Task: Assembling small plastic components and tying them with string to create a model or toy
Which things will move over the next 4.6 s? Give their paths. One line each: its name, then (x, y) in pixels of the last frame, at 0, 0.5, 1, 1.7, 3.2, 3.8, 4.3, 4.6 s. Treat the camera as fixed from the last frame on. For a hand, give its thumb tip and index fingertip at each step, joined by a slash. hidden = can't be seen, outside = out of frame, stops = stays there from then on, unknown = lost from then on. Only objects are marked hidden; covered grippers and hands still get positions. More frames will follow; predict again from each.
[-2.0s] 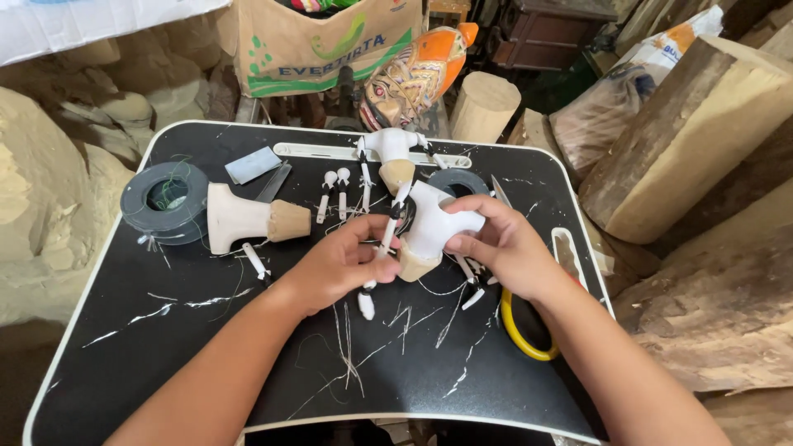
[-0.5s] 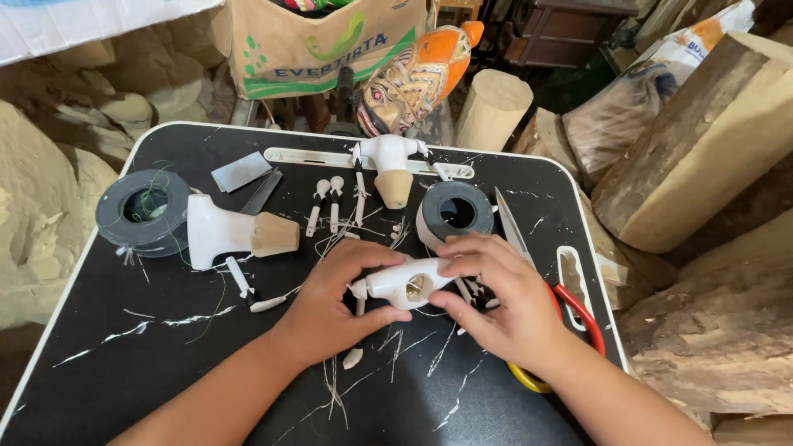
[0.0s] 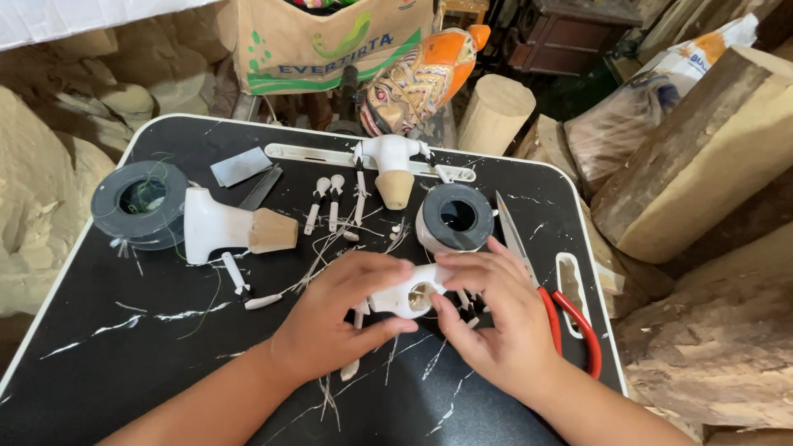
left hand: (413, 327)/(410, 273) (416, 327)/(416, 285) (400, 308)/(404, 266) (417, 337)/(415, 266) stops
right hand: (433, 301)/(443, 288) (452, 311)/(460, 316) (424, 320)/(425, 299) (445, 318)/(432, 315) (484, 313)/(452, 306) (447, 316)/(433, 316) (473, 319)/(439, 314) (460, 317)/(428, 313)

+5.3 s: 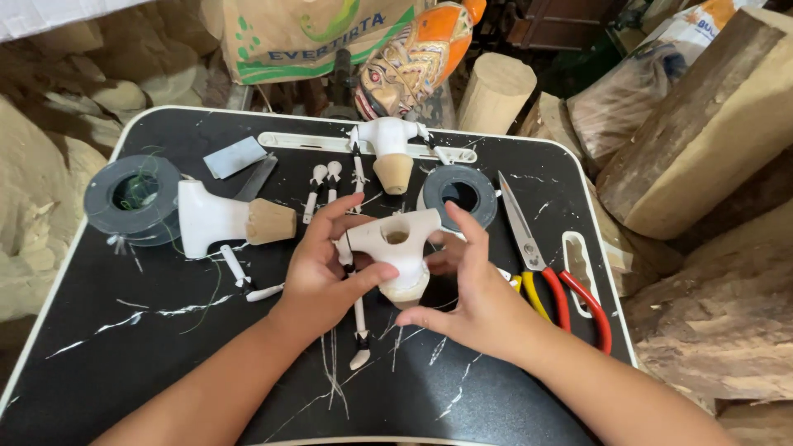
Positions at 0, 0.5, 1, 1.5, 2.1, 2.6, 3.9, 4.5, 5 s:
white puppet torso with wooden base and one jointed arm: (399, 254) (396, 261) (388, 266) stops
grey spool of white string: (457, 201) (457, 201) (457, 201) (457, 201) (457, 201) (461, 221) (510, 160) (430, 232) (517, 157)
left hand: (392, 273)/(361, 198) (385, 258)/(381, 218) (384, 263)/(386, 243) (391, 274)/(398, 254) (402, 278)/(404, 243) (401, 282)/(421, 281) (387, 340)/(395, 266) (413, 310)/(394, 290) (398, 286)/(396, 294)
right hand: (404, 325)/(453, 208) (399, 308)/(429, 220) (483, 266)/(477, 271) (442, 265)/(440, 259) (462, 245)/(455, 231) (457, 248)/(461, 214) (494, 210)/(518, 202) (454, 273)/(451, 261) (492, 210)/(526, 194)

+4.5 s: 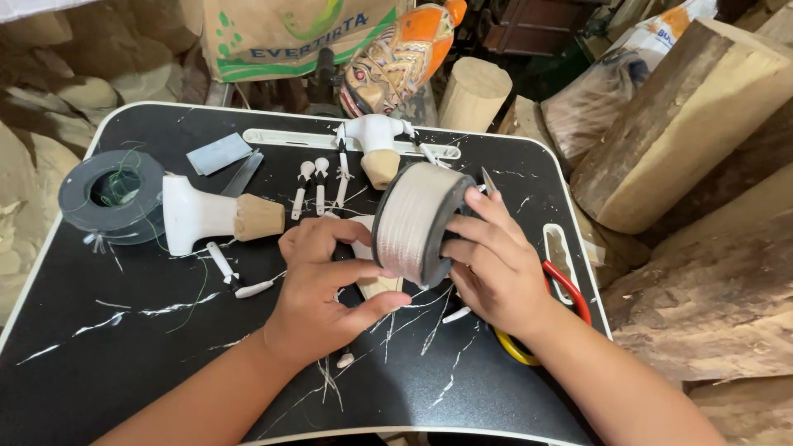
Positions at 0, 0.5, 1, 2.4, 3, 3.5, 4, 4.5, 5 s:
grey spool of white string: (421, 224) (503, 151) (474, 174) (449, 226) (488, 184) (491, 164) (445, 207) (453, 211) (455, 210)
left hand: (408, 298)/(389, 280) (393, 275)/(391, 284) (379, 276)/(378, 283) (430, 338)/(418, 297) (409, 288)/(405, 295) (417, 326)/(413, 335) (410, 328)/(396, 342) (374, 290)/(386, 284) (375, 275)/(399, 246)
right hand: (447, 261)/(443, 250) (481, 201)/(513, 185) (468, 219)/(494, 201) (433, 280)/(458, 258) (464, 223)/(495, 214) (520, 204)/(505, 185) (495, 231)/(470, 226) (503, 237)/(468, 227) (431, 262)/(445, 196)

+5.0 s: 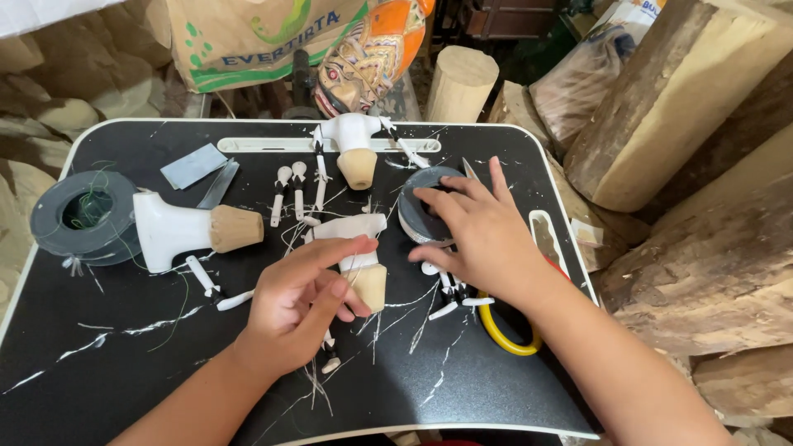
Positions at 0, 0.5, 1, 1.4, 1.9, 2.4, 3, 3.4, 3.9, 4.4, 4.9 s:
grey spool of white string: (434, 206) (476, 142) (478, 132) (392, 216) (390, 233) (464, 182) (486, 161) (474, 163) (443, 184) (431, 195) (415, 214)
left hand: (344, 280)/(369, 248) (346, 255)/(338, 216) (375, 403)/(395, 368) (377, 319)/(369, 280) (361, 285)/(354, 293) (349, 275)/(344, 282) (331, 241)/(328, 222) (300, 224)/(291, 206) (305, 225)/(272, 186) (317, 245)/(317, 219) (383, 313)/(361, 228)
right hand: (412, 260)/(420, 192) (491, 194)/(473, 158) (475, 178)/(491, 162) (426, 255)/(413, 236) (386, 289)/(407, 249) (454, 207)/(488, 161) (461, 186)/(511, 151) (454, 185)/(499, 146) (458, 185)/(465, 164) (435, 210)/(444, 179) (408, 278)/(441, 216)

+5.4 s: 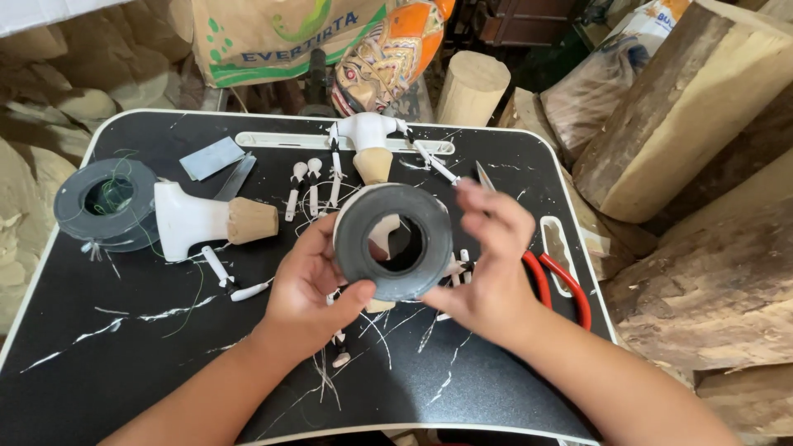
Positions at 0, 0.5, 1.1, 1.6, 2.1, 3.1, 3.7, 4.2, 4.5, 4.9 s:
grey spool of white string: (393, 242) (372, 258) (396, 280) (364, 245) (337, 216) (256, 187) (316, 209) (356, 224) stops
left hand: (371, 286)/(356, 217) (363, 294)/(347, 213) (418, 342)/(401, 253) (362, 337)/(316, 225) (345, 278)/(285, 194) (301, 215)/(210, 172) (331, 265)/(281, 191) (304, 247)/(345, 216) (298, 235)/(346, 201) (305, 240)/(335, 191)
right hand: (403, 282)/(467, 216) (435, 249)/(435, 252) (485, 240)/(480, 239) (424, 364)/(407, 360) (436, 254)/(430, 255) (586, 169)/(584, 164) (433, 255)/(417, 202) (389, 321)/(403, 252) (390, 328)/(408, 260) (380, 360)/(397, 331)

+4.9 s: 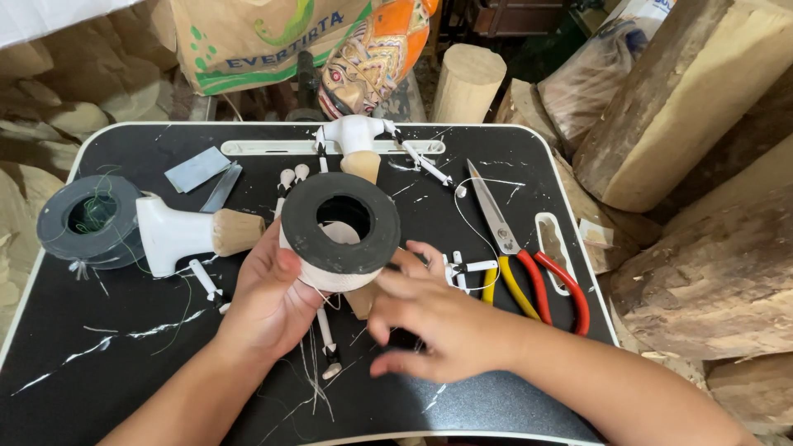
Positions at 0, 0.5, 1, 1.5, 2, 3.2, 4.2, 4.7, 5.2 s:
grey spool of white string: (339, 230) (336, 227) (313, 215) (311, 216) (298, 210) (288, 197) (370, 245) (430, 234) (411, 247)
left hand: (286, 254)/(320, 200) (298, 260)/(311, 201) (264, 226)/(286, 192) (257, 223)/(285, 190) (239, 219)/(270, 194) (249, 200)/(239, 193) (343, 245)/(327, 191) (428, 211)/(452, 195) (446, 196)/(466, 183)
right hand: (371, 372)/(388, 342) (372, 371)/(342, 317) (454, 257)/(451, 240) (496, 171)/(490, 170) (571, 122)/(560, 118) (564, 135)/(561, 133) (550, 138)/(542, 139) (539, 142)/(533, 138) (502, 161)/(476, 143)

